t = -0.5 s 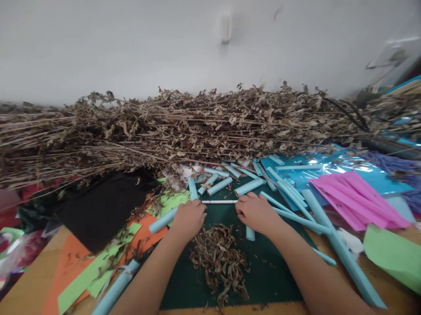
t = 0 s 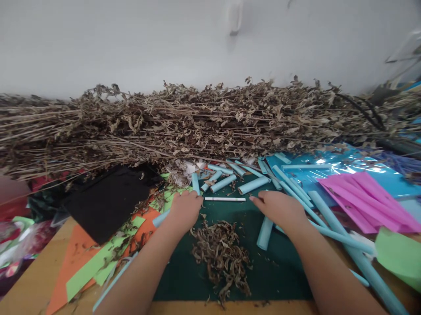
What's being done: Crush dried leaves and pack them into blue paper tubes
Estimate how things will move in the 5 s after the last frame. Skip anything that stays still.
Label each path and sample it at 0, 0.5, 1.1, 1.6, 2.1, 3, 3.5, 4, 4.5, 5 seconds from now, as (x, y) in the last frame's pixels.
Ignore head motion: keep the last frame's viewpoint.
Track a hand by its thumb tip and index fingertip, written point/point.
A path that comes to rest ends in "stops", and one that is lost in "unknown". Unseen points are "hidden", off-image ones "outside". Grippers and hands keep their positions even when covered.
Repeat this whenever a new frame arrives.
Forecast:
clump of crushed dried leaves: (222, 255) (222, 255) (222, 255) (222, 255) (222, 255) (222, 255) (223, 260) (223, 253) (214, 236) (212, 239)
short wide light blue paper tube: (265, 234) (260, 234) (264, 214) stops
left hand: (198, 207)/(199, 205) (202, 204)/(200, 205) (194, 194)/(194, 195) (176, 175)/(176, 177) (165, 176)/(169, 168) (208, 245)/(218, 238) outside/(224, 240) (226, 281)/(228, 234) (210, 241)/(208, 208) (219, 262)/(212, 221)
right hand: (252, 198)/(261, 208) (244, 198)/(251, 206) (218, 243)/(218, 224) (221, 227)/(223, 222) (226, 216)/(227, 215) (226, 221)/(225, 215) (240, 293)/(216, 226) (225, 272)/(216, 225) (219, 245)/(211, 210) (216, 245)/(214, 215)

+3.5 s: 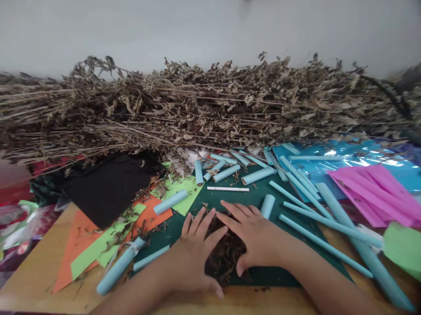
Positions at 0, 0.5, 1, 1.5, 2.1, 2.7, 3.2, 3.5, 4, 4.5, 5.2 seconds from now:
clump of crushed dried leaves: (226, 248) (226, 241) (216, 224) (213, 226) (217, 223) (216, 221) (206, 213) (207, 213) (228, 220) stops
left hand: (220, 298)/(226, 228) (226, 265)/(230, 222) (212, 229)/(210, 196) (220, 248)/(214, 209) (219, 269)/(221, 217) (224, 264)/(224, 221) (238, 286)/(235, 225) (246, 284)/(244, 229) (234, 263)/(226, 203) (223, 227)/(218, 202) (218, 243)/(210, 206)
right hand: (241, 277)/(218, 214) (226, 258)/(218, 213) (220, 232)/(214, 198) (217, 232)/(216, 203) (233, 213)/(228, 199) (234, 211)/(227, 195) (236, 207)/(230, 193) (239, 205)/(232, 197) (241, 204)/(234, 200) (238, 206)/(230, 204) (239, 207)/(232, 205)

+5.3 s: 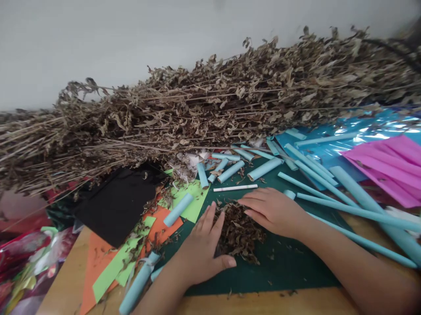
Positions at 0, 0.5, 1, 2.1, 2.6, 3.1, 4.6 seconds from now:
clump of crushed dried leaves: (239, 232) (236, 228) (238, 228) (238, 232) (236, 231) (228, 233) (229, 232)
left hand: (237, 263)/(223, 214) (248, 275)/(236, 223) (250, 278)/(238, 221) (244, 259)/(236, 219) (242, 253)/(230, 214) (213, 229)/(210, 208) (213, 226)/(216, 226)
right hand: (248, 210)/(238, 203) (245, 238)/(245, 203) (247, 229)/(243, 197) (251, 221)/(240, 218) (250, 219)/(241, 216) (241, 229)/(227, 212) (241, 236)/(238, 232)

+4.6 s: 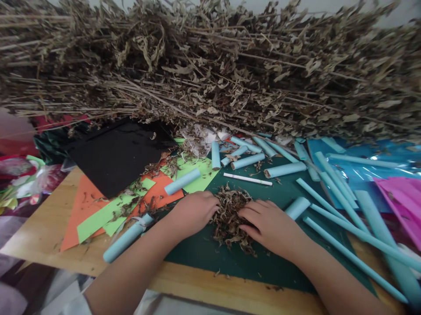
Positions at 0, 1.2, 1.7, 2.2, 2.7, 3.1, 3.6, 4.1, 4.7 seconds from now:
clump of crushed dried leaves: (232, 217) (236, 219) (236, 216) (235, 215) (230, 205) (235, 206) (237, 206) (244, 217) (240, 212)
left hand: (218, 207)/(218, 208) (233, 243)/(232, 196) (232, 227)/(233, 197) (229, 220)/(229, 189) (255, 280)/(260, 230) (251, 269)/(250, 218) (253, 272)/(252, 217) (242, 252)/(238, 197) (244, 234)/(238, 193)
right hand: (242, 224)/(239, 220) (247, 237)/(238, 197) (246, 224)/(237, 198) (258, 214)/(238, 201) (265, 210)/(244, 197) (265, 210)/(249, 193) (269, 205)/(255, 186) (269, 206)/(253, 192) (243, 223)/(240, 191)

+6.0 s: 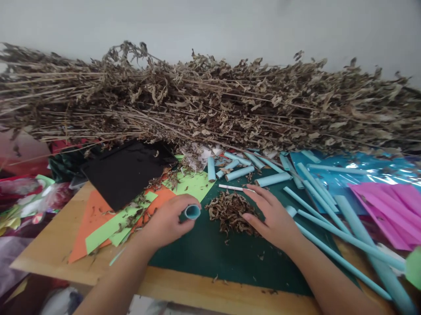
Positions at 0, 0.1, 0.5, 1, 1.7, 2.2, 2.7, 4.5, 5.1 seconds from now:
clump of crushed dried leaves: (231, 214) (231, 214) (231, 214) (227, 209) (229, 209) (231, 204) (244, 201) (222, 221) (228, 228)
light blue paper tube: (191, 213) (192, 219) (194, 247) (209, 272) (210, 260) (216, 262) (213, 260) hidden hidden
left hand: (192, 214)/(199, 208) (196, 221)/(201, 217) (208, 245)/(207, 243) (224, 273)/(218, 278) (222, 259)/(216, 262) (227, 259)/(222, 264) (225, 258)/(220, 261) (241, 242)/(246, 240) (244, 241)/(240, 244)
right hand: (245, 212)/(242, 190) (244, 214)/(240, 192) (240, 219)/(234, 198) (233, 244)/(226, 224) (221, 230)/(230, 218) (237, 211)/(238, 212) (251, 202)/(251, 186) (236, 230)/(228, 232) (232, 239)/(231, 238)

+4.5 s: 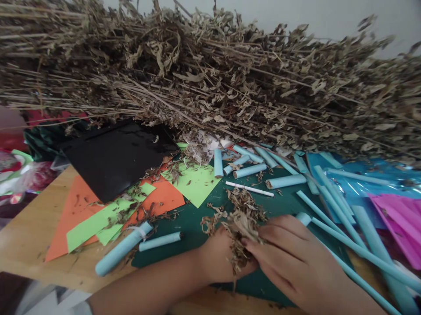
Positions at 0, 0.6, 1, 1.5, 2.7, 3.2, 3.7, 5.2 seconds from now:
clump of crushed dried leaves: (239, 233) (247, 243) (239, 243) (237, 244) (240, 241) (237, 244) (239, 240) (243, 245)
left hand: (256, 255)/(265, 256) (261, 256)/(256, 260) (259, 257)/(256, 259) (258, 269)/(254, 254) (260, 261)/(255, 251) (259, 259)/(260, 259) (258, 261)/(263, 257) (261, 263)/(262, 256)
right hand: (262, 251)/(250, 251) (257, 262)/(253, 258) (267, 256)/(249, 257) (259, 277)/(232, 253) (274, 265)/(255, 255) (261, 253)/(250, 256) (251, 260)/(249, 252) (259, 270)/(240, 259)

